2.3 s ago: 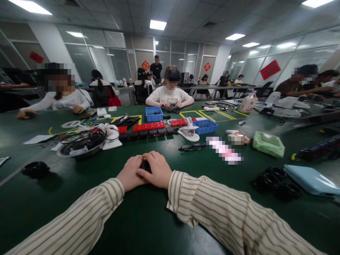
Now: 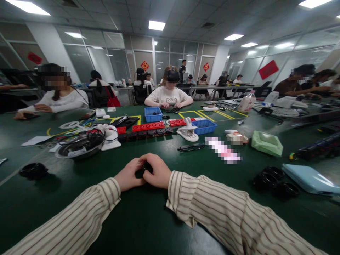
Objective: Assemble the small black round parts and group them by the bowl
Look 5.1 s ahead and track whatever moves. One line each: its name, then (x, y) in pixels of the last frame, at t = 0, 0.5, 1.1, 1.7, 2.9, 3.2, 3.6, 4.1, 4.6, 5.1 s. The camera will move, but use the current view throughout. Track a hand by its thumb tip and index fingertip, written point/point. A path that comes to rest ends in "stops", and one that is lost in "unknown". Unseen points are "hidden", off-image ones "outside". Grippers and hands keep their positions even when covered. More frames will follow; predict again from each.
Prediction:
black round plastic part: (143, 170) (144, 168) (146, 178) (146, 183) (146, 186) (151, 184) stops
left hand: (146, 179)/(150, 166) (148, 177)/(147, 166) (148, 187)/(152, 171) (150, 189)/(151, 179) (151, 194)/(154, 177) (157, 195)/(152, 175) (150, 190)/(153, 179) (157, 197)/(153, 172) (151, 192)/(153, 178) (155, 195)/(153, 173)
right hand: (145, 172)/(138, 163) (137, 169)/(144, 161) (147, 183)/(143, 170) (148, 186)/(142, 178) (152, 192)/(139, 183) (145, 185)/(151, 171) (149, 186)/(144, 180) (145, 184)/(149, 168) (148, 188)/(144, 180) (146, 186)/(146, 172)

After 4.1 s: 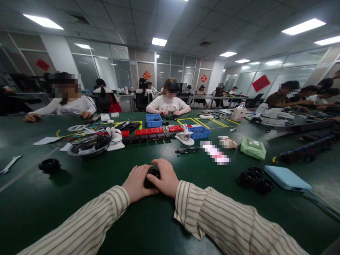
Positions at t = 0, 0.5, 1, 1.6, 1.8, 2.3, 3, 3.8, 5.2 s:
left hand: (157, 190)/(154, 170) (152, 185)/(154, 175) (155, 189)/(154, 170) (150, 186)/(152, 180) (150, 186)/(154, 176) (154, 186)/(152, 175) (153, 190)/(154, 172) (150, 186)/(155, 172) (153, 183)/(147, 176)
right hand: (148, 176)/(151, 164) (150, 180)/(146, 174) (148, 177)/(149, 167) (152, 183)/(145, 182) (151, 185)/(144, 183) (145, 181)/(151, 171) (145, 184)/(145, 172) (150, 182)/(141, 176) (148, 177)/(152, 168)

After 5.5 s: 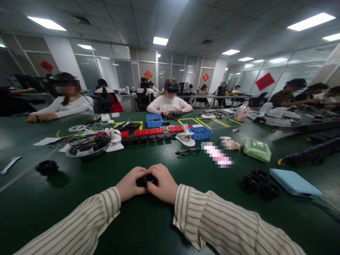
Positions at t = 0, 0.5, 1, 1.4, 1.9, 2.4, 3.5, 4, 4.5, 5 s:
left hand: (148, 188)/(151, 178) (151, 193)/(150, 177) (147, 190)/(152, 179) (148, 192)/(152, 176) (150, 188)/(151, 179) (149, 191)/(152, 177) (155, 195)/(151, 182) (156, 198)/(150, 176) (154, 195)/(151, 182) (158, 198)/(148, 180)
right hand: (149, 183)/(145, 177) (144, 183)/(148, 167) (146, 186)/(143, 179) (143, 187)/(145, 171) (144, 186)/(148, 177) (148, 189)/(145, 172) (151, 182)/(145, 177) (147, 185)/(150, 176) (151, 185)/(145, 180) (151, 178)/(154, 167)

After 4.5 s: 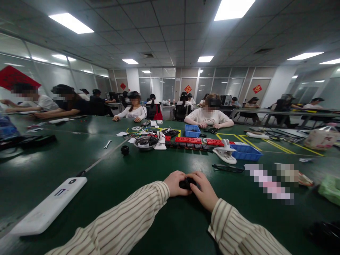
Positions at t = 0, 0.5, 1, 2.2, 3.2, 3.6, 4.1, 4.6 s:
left hand: (191, 194)/(188, 183) (195, 198)/(186, 179) (190, 194)/(189, 183) (194, 201)/(192, 179) (193, 199)/(191, 181) (190, 193)/(190, 183) (192, 194)/(190, 182) (193, 194)/(190, 182)
right hand: (191, 183)/(186, 178) (191, 178)/(193, 170) (191, 183)/(188, 178) (189, 183)/(190, 171) (188, 183)/(192, 175) (190, 182)/(193, 169) (262, 183)/(292, 179) (261, 184)/(296, 183)

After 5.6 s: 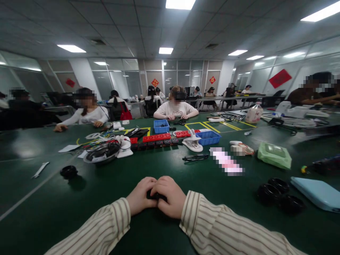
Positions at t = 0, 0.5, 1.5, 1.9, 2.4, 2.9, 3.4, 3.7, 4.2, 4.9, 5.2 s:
left hand: (158, 203)/(160, 193) (161, 205)/(158, 193) (159, 209)/(159, 193) (162, 210)/(157, 185) (160, 203)/(157, 197) (162, 209)/(158, 192) (158, 209)/(159, 194) (161, 213)/(158, 192) (157, 207)/(161, 192) (161, 206)/(160, 191) (161, 212)/(160, 184)
right hand: (159, 199)/(151, 195) (155, 193)/(160, 187) (158, 203)/(149, 197) (155, 193)/(155, 180) (159, 205)/(149, 209) (154, 196)/(156, 189) (160, 201)/(148, 197) (152, 198)/(154, 184) (159, 204)/(147, 196) (158, 196)/(154, 192) (157, 194)/(157, 176)

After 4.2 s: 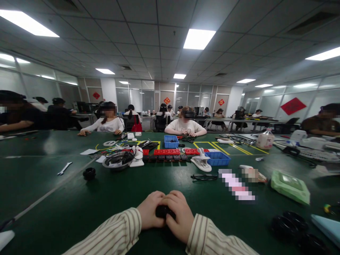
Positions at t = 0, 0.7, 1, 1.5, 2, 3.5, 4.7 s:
left hand: (166, 222)/(170, 206) (169, 221)/(169, 205) (169, 227)/(170, 198) (170, 222)/(169, 204) (169, 230)/(169, 201) (166, 227)/(170, 206) (170, 232)/(168, 203)
right hand: (170, 216)/(160, 206) (168, 209)/(165, 204) (168, 206)/(169, 188) (166, 208)/(167, 202) (167, 204)/(168, 191) (169, 217)/(161, 206) (164, 209)/(167, 191)

